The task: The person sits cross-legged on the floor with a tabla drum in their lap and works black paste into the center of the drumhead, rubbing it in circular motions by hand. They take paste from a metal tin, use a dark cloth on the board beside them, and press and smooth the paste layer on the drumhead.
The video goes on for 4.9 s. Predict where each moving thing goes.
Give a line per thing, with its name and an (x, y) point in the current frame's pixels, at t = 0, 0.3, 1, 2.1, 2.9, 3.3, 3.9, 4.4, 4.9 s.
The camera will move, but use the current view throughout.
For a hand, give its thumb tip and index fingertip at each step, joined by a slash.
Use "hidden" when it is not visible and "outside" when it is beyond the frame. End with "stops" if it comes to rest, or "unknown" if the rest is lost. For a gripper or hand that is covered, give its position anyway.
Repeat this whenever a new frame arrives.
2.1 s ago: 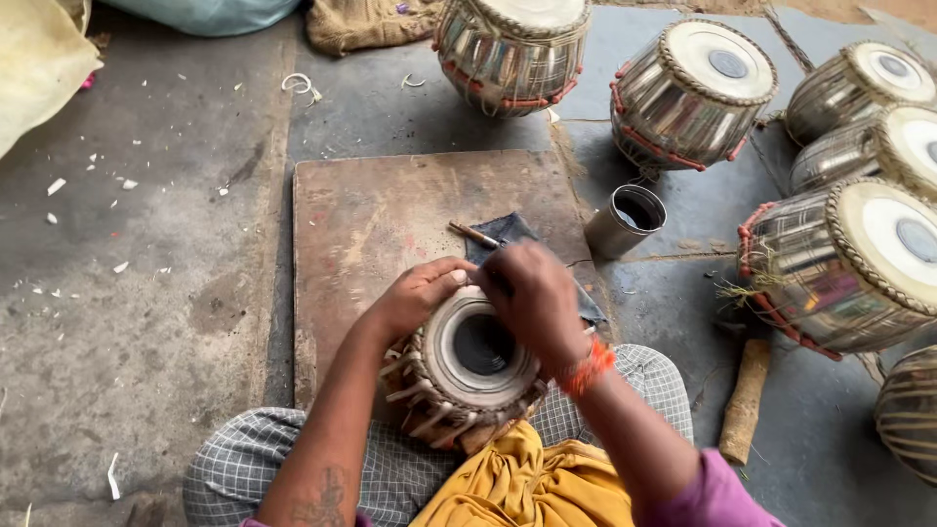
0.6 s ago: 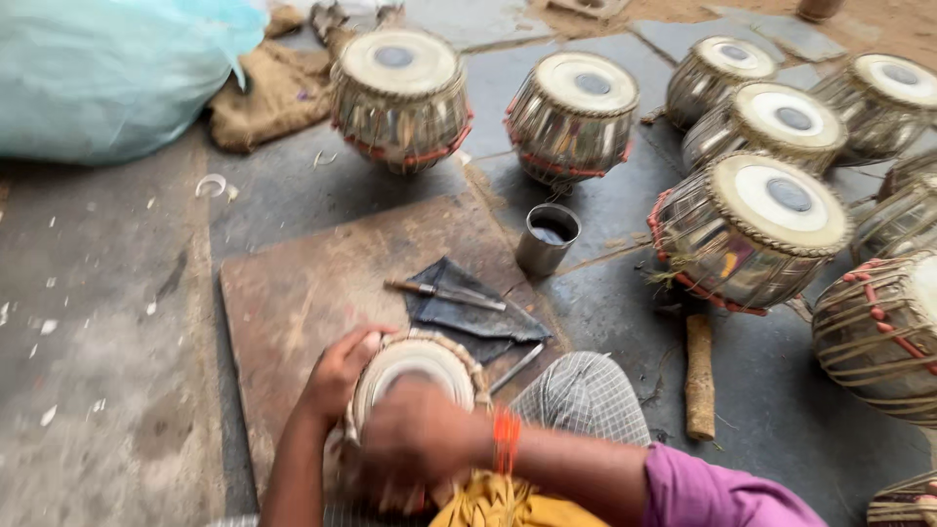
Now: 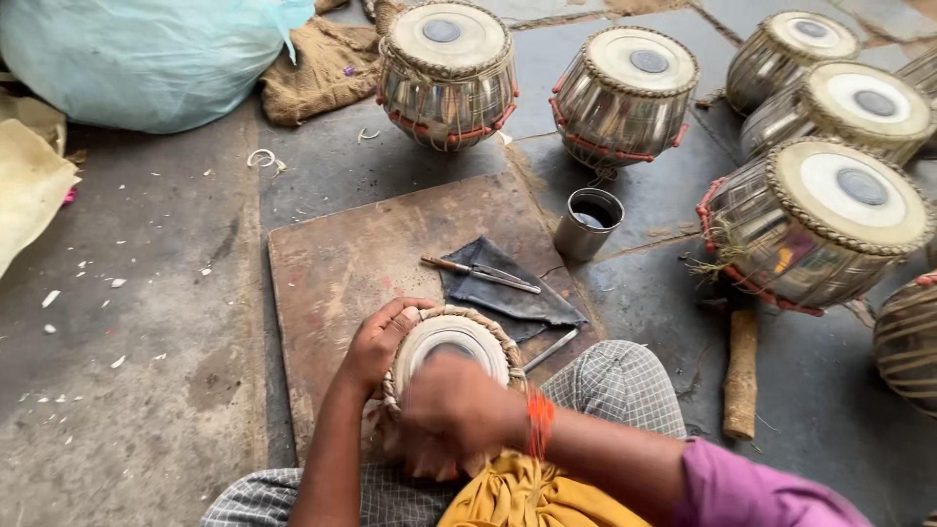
small wooden tabla drum: (447, 381) (456, 381) (468, 373) (487, 377) (506, 370) (507, 358) (509, 356) (507, 345) (523, 359)
left hand: (412, 314)/(431, 312) (419, 315)/(427, 306) (493, 335)/(480, 328) (535, 336)/(523, 353) (505, 285)/(495, 301) (543, 307)/(530, 319) (534, 284)/(522, 295) (573, 316)/(557, 322) (554, 299)/(541, 306)
right hand: (426, 390)/(433, 380) (410, 390)/(408, 364) (736, 185)/(725, 152) (722, 122)/(743, 79) (563, 418)/(540, 303) (536, 415)/(542, 305) (546, 410)/(546, 303) (548, 399)/(556, 297) (553, 414)/(558, 303)

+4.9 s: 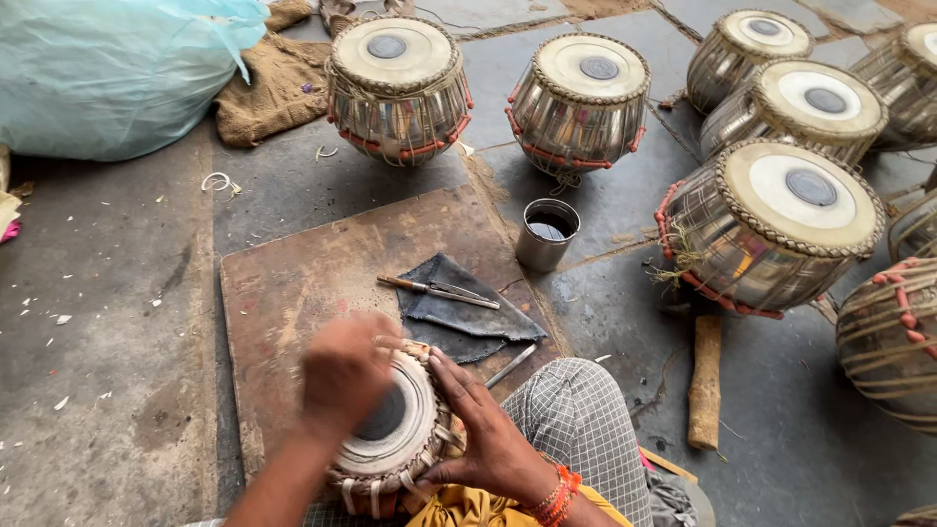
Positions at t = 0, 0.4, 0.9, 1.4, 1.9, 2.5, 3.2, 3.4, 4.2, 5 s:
small wooden tabla drum: (387, 425) (374, 421) (389, 430) (369, 441) (338, 424) (343, 430) (350, 421) (339, 439) (346, 433) (343, 429)
left hand: (420, 356)/(407, 364) (443, 388)/(436, 387) (407, 347)/(409, 337) (405, 352)/(405, 307) (294, 356)/(326, 353) (296, 347)/(328, 344) (302, 357)/(327, 349) (292, 358)/(318, 345) (294, 363)/(322, 359) (298, 366)/(323, 365)
right hand: (419, 487)/(432, 357) (423, 488)/(435, 365) (427, 491)/(443, 362) (400, 452)/(409, 366) (307, 451)/(306, 438) (287, 462)/(282, 447) (309, 438)/(294, 426) (312, 454)/(298, 436) (299, 493)/(283, 480) (314, 510)/(305, 490)

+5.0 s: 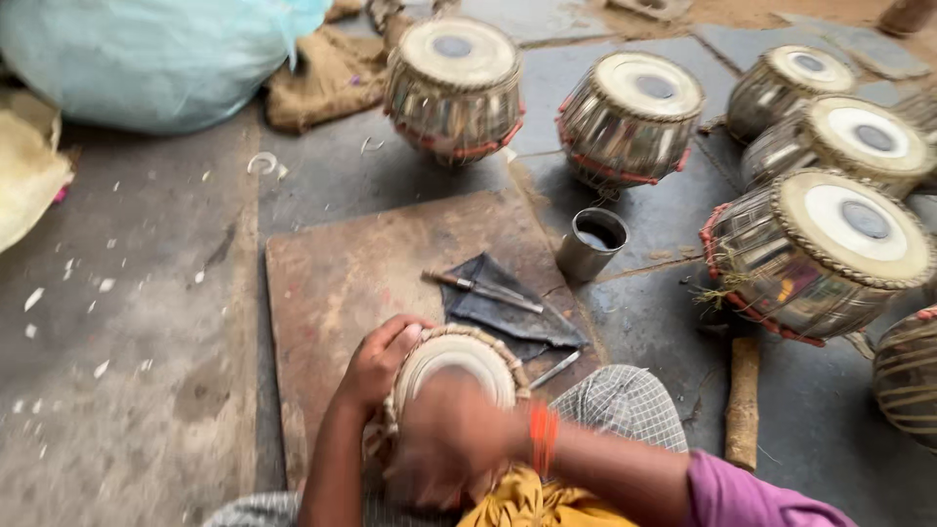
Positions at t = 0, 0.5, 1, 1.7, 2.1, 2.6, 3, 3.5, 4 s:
left hand: (414, 333)/(431, 336) (406, 326)/(400, 342) (418, 331)/(432, 326) (416, 338)/(433, 333) (395, 333)/(386, 343) (413, 343)/(428, 326) (397, 337)/(407, 334) (409, 349)/(425, 328) (409, 344)/(419, 340)
right hand: (432, 476)/(425, 455) (432, 415)/(416, 397) (420, 450)/(417, 434) (423, 440)/(422, 424) (420, 375)/(432, 362) (393, 494)/(400, 466) (414, 465)/(399, 439) (433, 416)/(413, 379) (418, 486)/(406, 464)

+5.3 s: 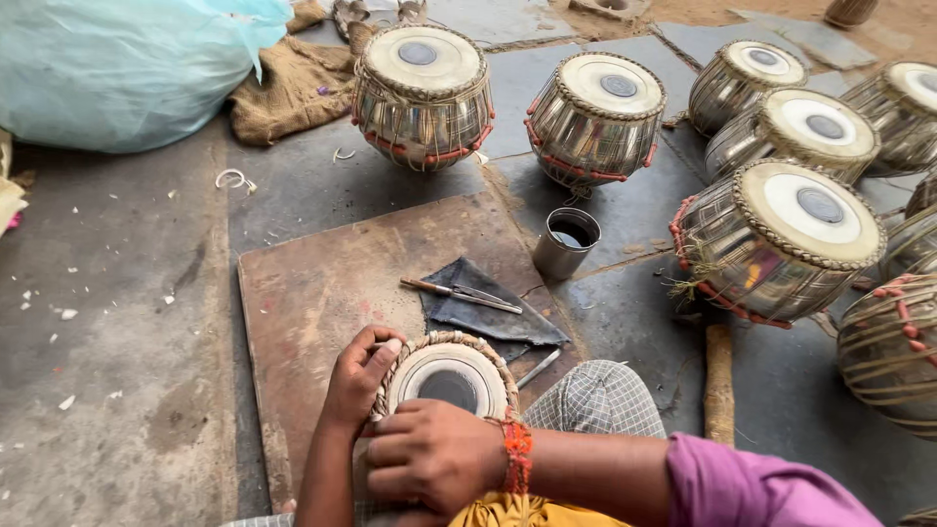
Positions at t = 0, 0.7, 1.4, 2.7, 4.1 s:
small wooden tabla drum: (445, 398) (438, 398) (435, 394) (426, 400) (418, 411)
left hand: (391, 344)/(398, 339) (399, 345)/(409, 339) (394, 336)/(397, 331) (384, 345)/(384, 340) (373, 342)/(364, 346)
right hand: (413, 480)/(395, 450) (413, 426)/(407, 417) (423, 406)/(421, 381) (437, 495)/(392, 466) (399, 427)/(382, 401)

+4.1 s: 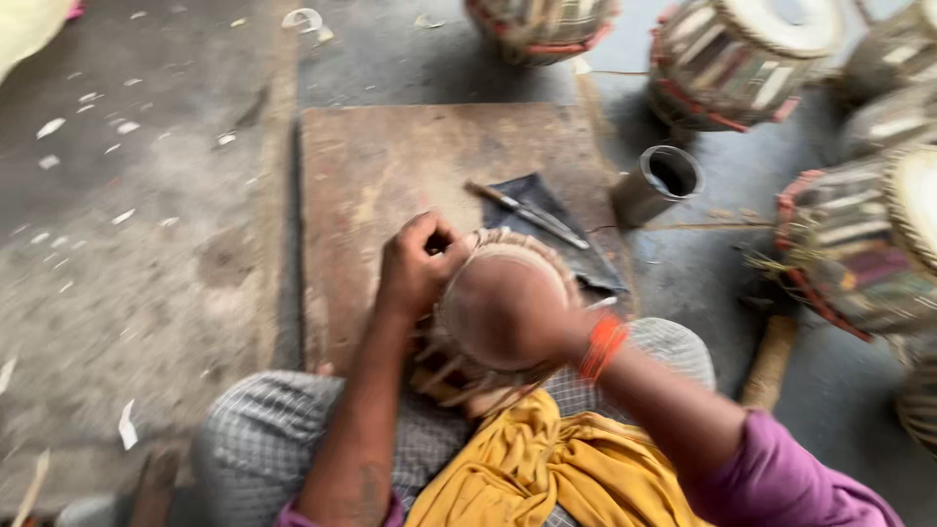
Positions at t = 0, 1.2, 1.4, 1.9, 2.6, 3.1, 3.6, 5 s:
left hand: (463, 240)/(450, 241) (461, 247)/(470, 241) (449, 235)/(435, 240) (454, 250)/(460, 243) (458, 233)/(455, 250) (468, 252)/(467, 248) (473, 266)/(468, 246) (463, 251)/(469, 237)
right hand: (477, 334)/(464, 303) (450, 392)/(443, 370) (477, 310)/(480, 276) (442, 428)/(437, 389) (422, 430)/(422, 396) (474, 275)/(483, 259) (474, 389)/(463, 362) (457, 381)/(458, 373)

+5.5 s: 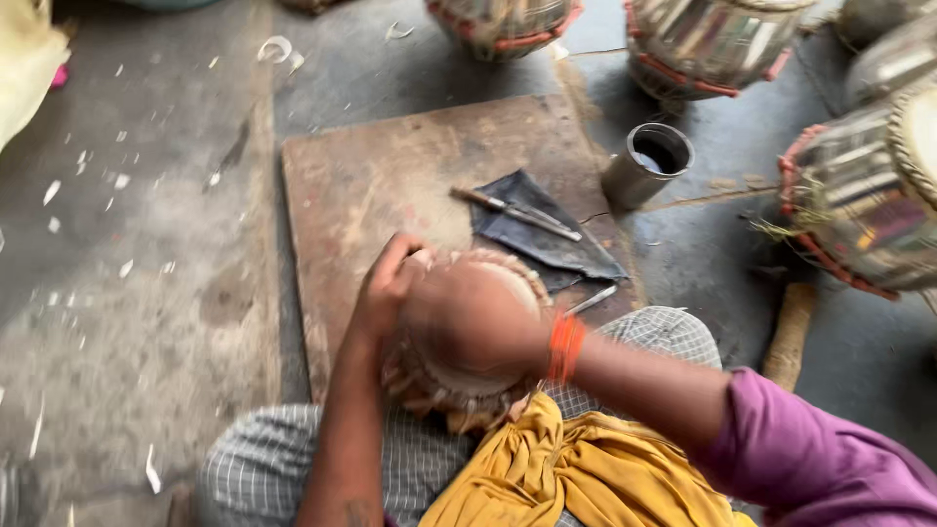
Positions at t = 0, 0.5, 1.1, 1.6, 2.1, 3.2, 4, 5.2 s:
left hand: (424, 257)/(432, 252) (426, 252)/(424, 258) (427, 259)/(424, 263) (433, 269)/(434, 258) (443, 276)/(433, 258) (427, 263)/(414, 275) (446, 279)/(425, 269) (442, 268)/(418, 245)
right hand: (423, 363)/(426, 344) (430, 375)/(431, 353) (426, 433)/(427, 410) (430, 306)/(457, 291) (446, 411)/(429, 381) (446, 370)/(436, 305) (480, 386)/(455, 352) (471, 368)/(455, 312)

